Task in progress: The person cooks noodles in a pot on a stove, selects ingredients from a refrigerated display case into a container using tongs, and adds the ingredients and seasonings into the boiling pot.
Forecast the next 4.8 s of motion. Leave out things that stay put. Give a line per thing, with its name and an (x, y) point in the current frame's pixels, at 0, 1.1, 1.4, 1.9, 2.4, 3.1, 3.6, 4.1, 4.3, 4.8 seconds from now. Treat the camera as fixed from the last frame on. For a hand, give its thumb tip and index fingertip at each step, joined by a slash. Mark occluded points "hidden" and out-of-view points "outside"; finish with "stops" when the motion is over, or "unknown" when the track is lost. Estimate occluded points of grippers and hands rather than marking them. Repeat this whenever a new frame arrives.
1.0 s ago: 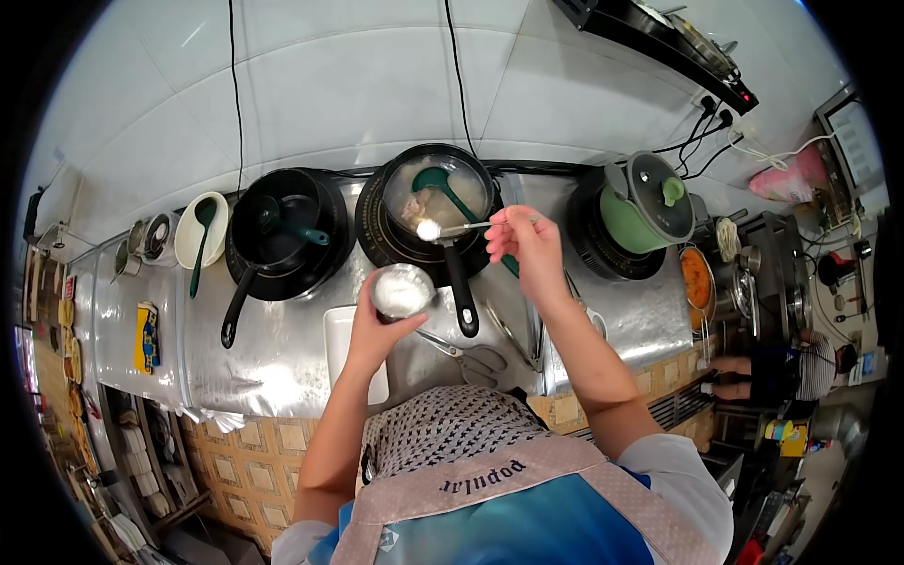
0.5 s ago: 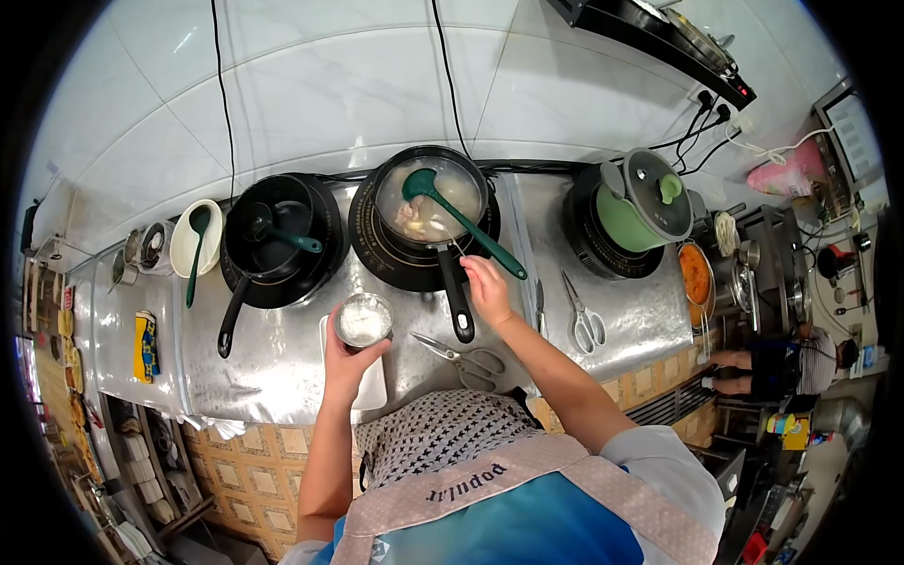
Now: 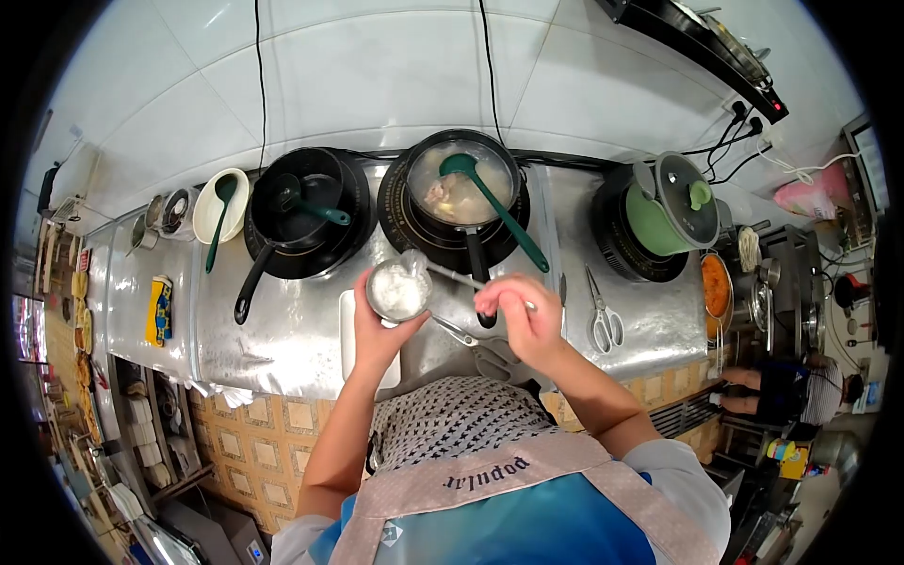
small steel cup of white seasoning: (398, 290) (403, 302) (405, 301) (661, 77) outside outside hidden hidden hidden hidden
small metal seasoning spoon: (452, 274) (483, 223) (478, 241) (634, 59) outside outside hidden hidden hidden hidden
small steel cup of white seasoning: (681, 17) (681, 17) (681, 17) (681, 17) (680, 14) (714, 26) (447, 318) (424, 309) (423, 305) (421, 301)
small metal seasoning spoon: hidden hidden hidden (778, 39) (779, 40) (799, 33) (506, 299) (421, 349) (435, 340) (446, 336)
left hand: (427, 315)/(376, 268) (430, 327)/(380, 281) (434, 327)/(379, 275) (661, 120)/outside (679, 13)/outside (689, 91)/(648, 12) (477, 352)/(430, 288) (445, 347)/(399, 288) (447, 343)/(397, 283) (446, 337)/(396, 280)
right hand: (495, 296)/(485, 294) (525, 213)/(510, 224) (522, 262)/(517, 265) (731, 110)/(700, 101) (725, 44)/(747, 31) (731, 38)/(775, 28) (513, 299)/(501, 283) (474, 389)/(459, 381) (486, 374)/(476, 367) (501, 326)/(488, 331)

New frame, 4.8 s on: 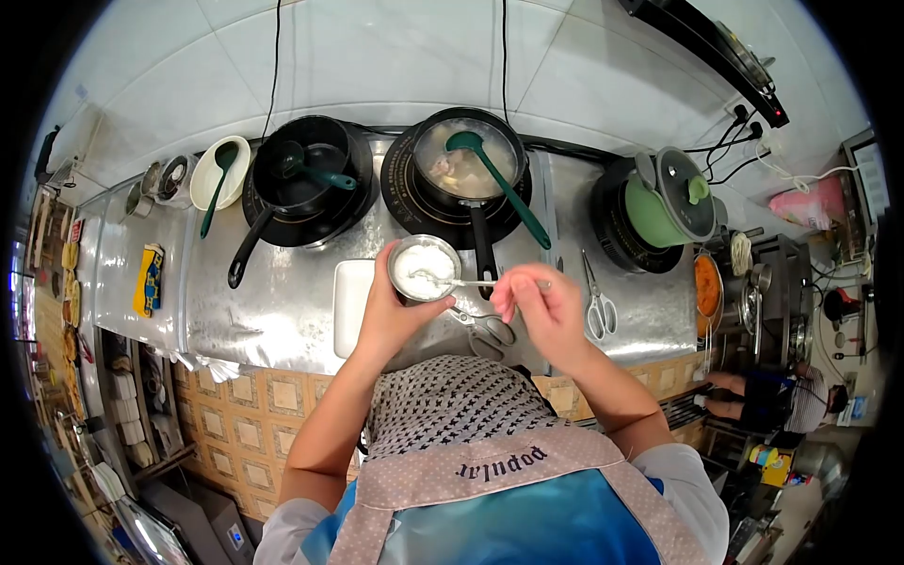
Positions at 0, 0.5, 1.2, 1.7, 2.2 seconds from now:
small steel cup of white seasoning: (424, 268) (420, 267) (396, 267) (401, 259) (410, 237)
small metal seasoning spoon: (463, 282) (492, 223) (508, 152) (503, 155) (461, 205)
left hand: (451, 301)/(402, 242) (448, 297)/(400, 239) (426, 293)/(378, 244) (430, 282)/(382, 232) (438, 262)/(387, 209)
right hand: (514, 283)/(500, 289) (556, 211)/(535, 222) (536, 152)/(523, 155) (544, 156)/(529, 158) (519, 209)/(497, 213)

